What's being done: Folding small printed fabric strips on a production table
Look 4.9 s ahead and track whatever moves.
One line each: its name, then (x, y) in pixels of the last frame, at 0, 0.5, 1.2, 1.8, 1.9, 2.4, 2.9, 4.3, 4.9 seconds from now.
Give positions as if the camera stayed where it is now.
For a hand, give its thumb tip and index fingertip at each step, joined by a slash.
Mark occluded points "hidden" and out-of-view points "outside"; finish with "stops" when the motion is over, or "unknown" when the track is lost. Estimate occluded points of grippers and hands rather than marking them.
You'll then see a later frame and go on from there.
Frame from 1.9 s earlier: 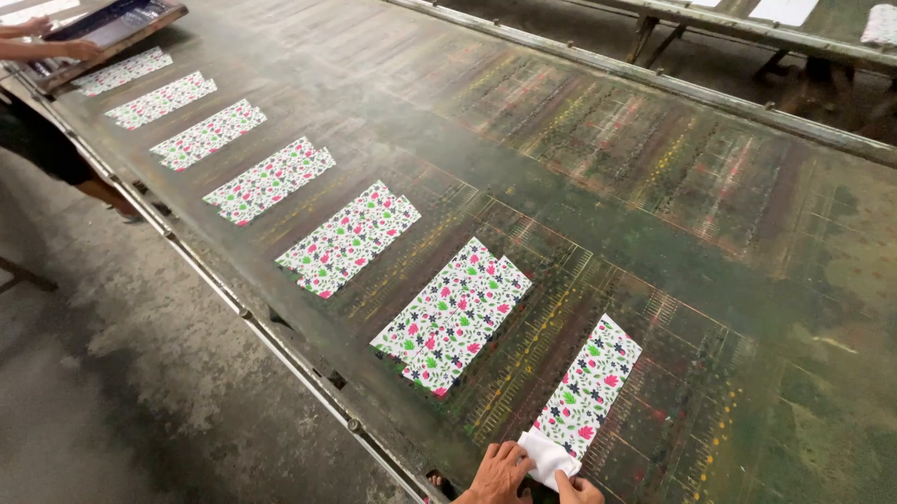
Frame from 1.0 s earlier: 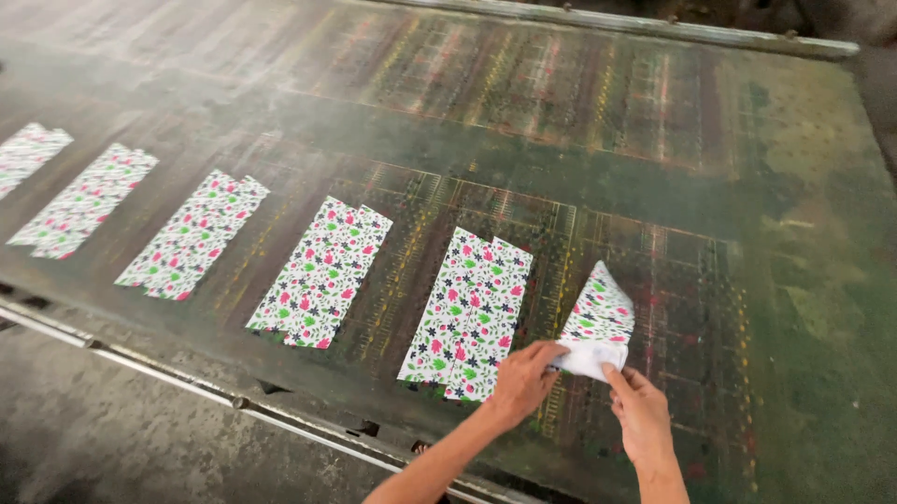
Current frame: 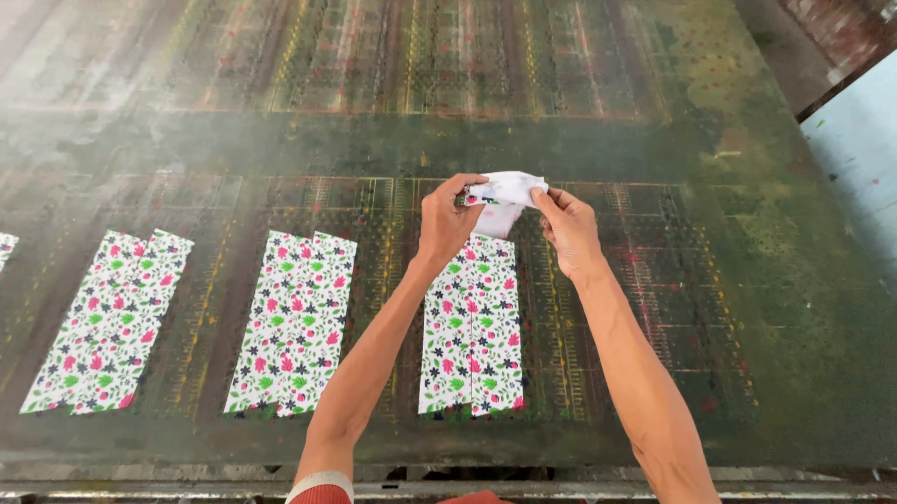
stack of floral fabric strips: (502, 203) (495, 270) (498, 317) (498, 315) (501, 316) (496, 291) (463, 216) (454, 316) (454, 309)
left hand: (480, 199)/(485, 182) (474, 337)/(485, 328) (479, 401)/(489, 390) (485, 418)/(484, 399) (494, 415)/(485, 400) (472, 345)/(469, 334) (444, 245)/(452, 237) (438, 417)/(441, 401) (453, 424)/(441, 400)
right hand: (534, 193)/(532, 194) (517, 331)/(516, 335) (518, 388)/(524, 386) (518, 386)/(527, 404) (522, 381)/(533, 390) (507, 323)/(517, 334) (491, 241)/(495, 251) (467, 391)/(479, 388) (466, 385)/(473, 386)

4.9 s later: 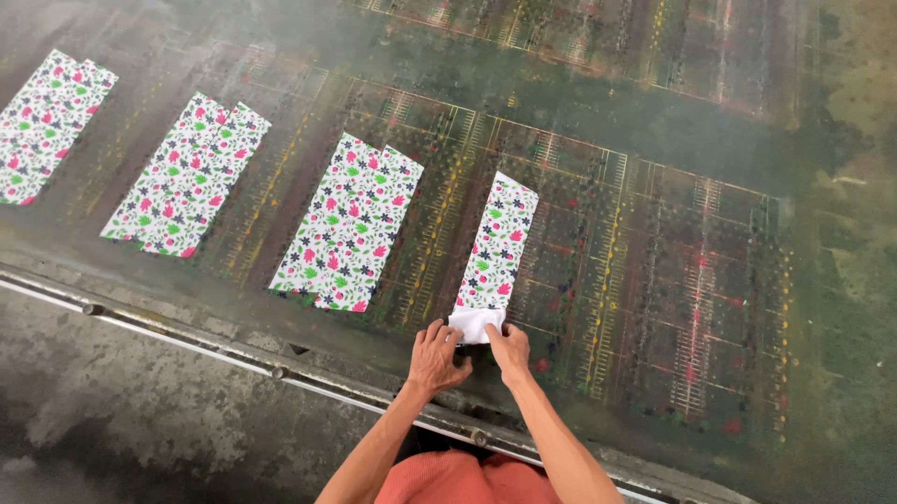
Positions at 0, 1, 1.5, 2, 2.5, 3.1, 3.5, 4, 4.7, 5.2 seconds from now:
stack of floral fabric strips: (495, 256) (314, 232) (293, 121) (344, 187) (357, 225) (346, 218) (326, 165) (270, 122) (313, 211) (312, 210)
left hand: (464, 363)/(459, 338) (310, 203)/(309, 184) (277, 104)/(276, 84) (306, 244)/(318, 238) (306, 296)/(316, 288) (313, 308)/(310, 281) (309, 197)/(305, 182) (260, 183)/(261, 173) (270, 285)/(274, 276) (265, 287)/(272, 280)
right hand: (486, 331)/(492, 335) (353, 206)/(353, 213) (320, 108)/(325, 117) (336, 249)/(342, 255) (338, 297)/(359, 301) (328, 280)/(332, 290) (314, 171)/(322, 185) (267, 171)/(276, 188) (300, 283)/(320, 288) (301, 282)/(317, 288)

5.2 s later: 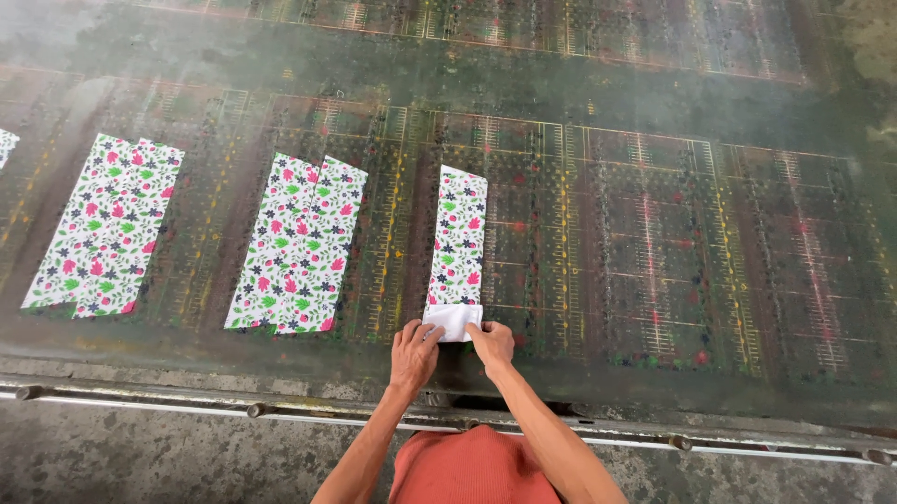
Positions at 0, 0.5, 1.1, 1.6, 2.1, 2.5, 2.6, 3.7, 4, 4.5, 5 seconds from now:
stack of floral fabric strips: (458, 252) (456, 247) (355, 250) (223, 231) (256, 174) (301, 234) (301, 237) (283, 229) (190, 223) (154, 252) (189, 159)
left hand: (434, 340)/(441, 332) (442, 339)/(435, 322) (328, 263)/(323, 249) (210, 175)/(202, 150) (239, 225)/(245, 217) (267, 309)/(272, 299) (267, 315)/(272, 307) (259, 315)/(261, 297) (154, 269)/(157, 241) (125, 178)/(118, 159) (173, 229)/(172, 214)
right hand: (466, 327)/(474, 329) (459, 316)/(465, 324) (384, 254)/(389, 262) (263, 173)/(265, 186) (266, 231)/(276, 239) (298, 305)/(303, 310) (296, 310)/(303, 315) (265, 290)/(272, 300) (214, 245)/(225, 261) (185, 176)/(191, 188) (209, 221)/(218, 229)

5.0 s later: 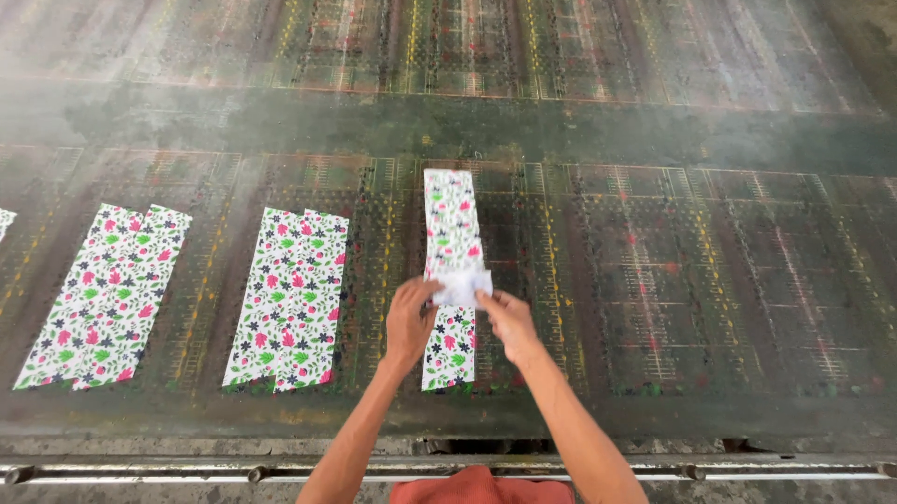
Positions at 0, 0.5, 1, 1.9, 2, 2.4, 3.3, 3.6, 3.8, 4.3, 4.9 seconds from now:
stack of floral fabric strips: (453, 238) (451, 296) (450, 297) (414, 274) (363, 286) (217, 342) (297, 286) (299, 296) (299, 296) (289, 291) (161, 300)
left hand: (434, 303)/(441, 289) (425, 379)/(435, 366) (426, 385)/(436, 373) (384, 329)/(380, 311) (328, 314)/(325, 296) (211, 275)/(211, 250) (271, 372)/(278, 359) (270, 378)/(280, 371) (268, 385)/(281, 374) (279, 384)/(274, 360) (114, 301)/(113, 284)
right hand: (478, 294)/(478, 300) (465, 370)/(465, 378) (464, 373)/(473, 383) (422, 309)/(431, 320) (391, 297)/(396, 307) (264, 267)/(263, 283) (303, 357)/(307, 364) (302, 369)/(312, 374) (301, 370)/(318, 373) (279, 355)/(282, 361) (200, 290)/(206, 291)

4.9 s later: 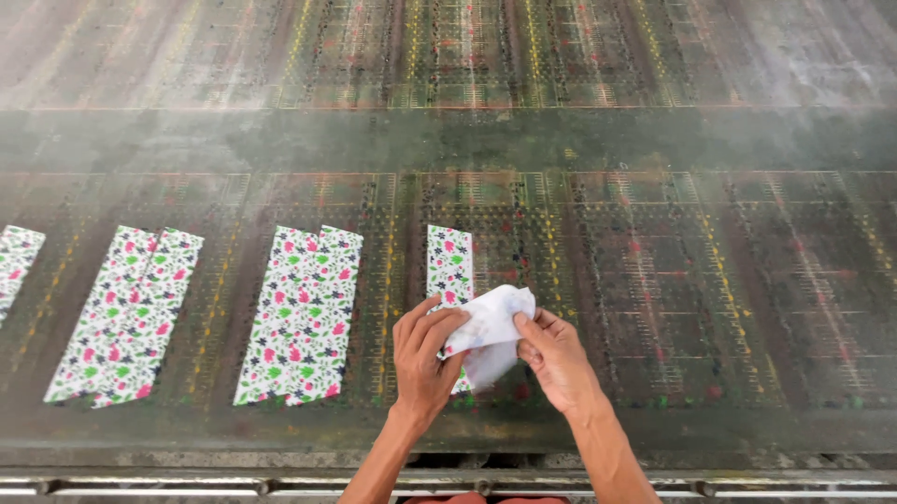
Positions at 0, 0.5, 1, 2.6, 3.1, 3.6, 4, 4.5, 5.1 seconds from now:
stack of floral fabric strips: (492, 329) (446, 239) (440, 290) hidden hidden (437, 308) (437, 306) (430, 297) (322, 378)
left hand: (459, 332)/(465, 316) (421, 251)/(425, 232) (423, 366)/(432, 361) unknown
right hand: (516, 317)/(514, 318) (471, 242)/(473, 252) (455, 356)/(461, 361) unknown

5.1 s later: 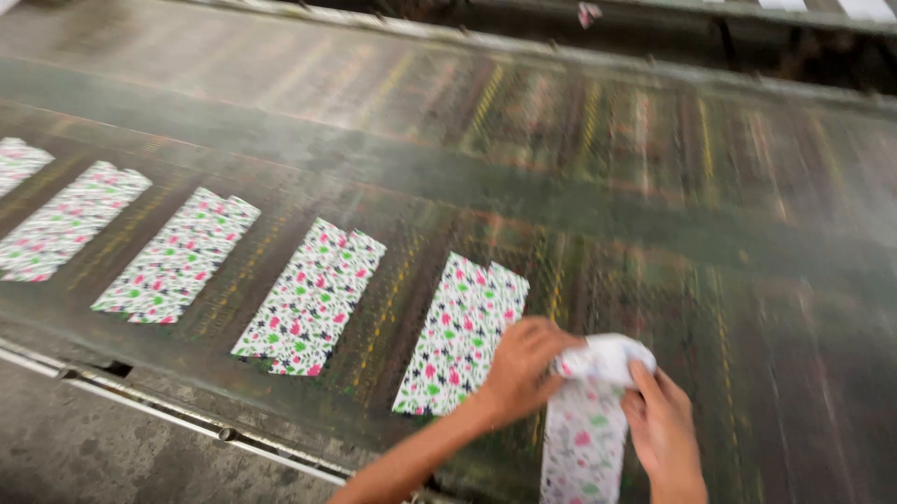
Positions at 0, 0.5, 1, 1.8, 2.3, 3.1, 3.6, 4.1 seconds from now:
stack of floral fabric strips: (591, 413) (512, 263) (495, 338) (488, 338) (493, 327) (455, 351) (455, 236) (443, 312)
left hand: (569, 366)/(581, 343) (489, 274)/(504, 263) (453, 407)/(465, 404) (443, 436)/(452, 406) unknown
right hand: (635, 367)/(635, 381) (541, 284)/(538, 295) (492, 410)/(498, 416) (482, 416)/(496, 422) (502, 389)/(501, 402) (488, 319)/(489, 337) (479, 255)/(478, 266) (443, 376)/(439, 386)

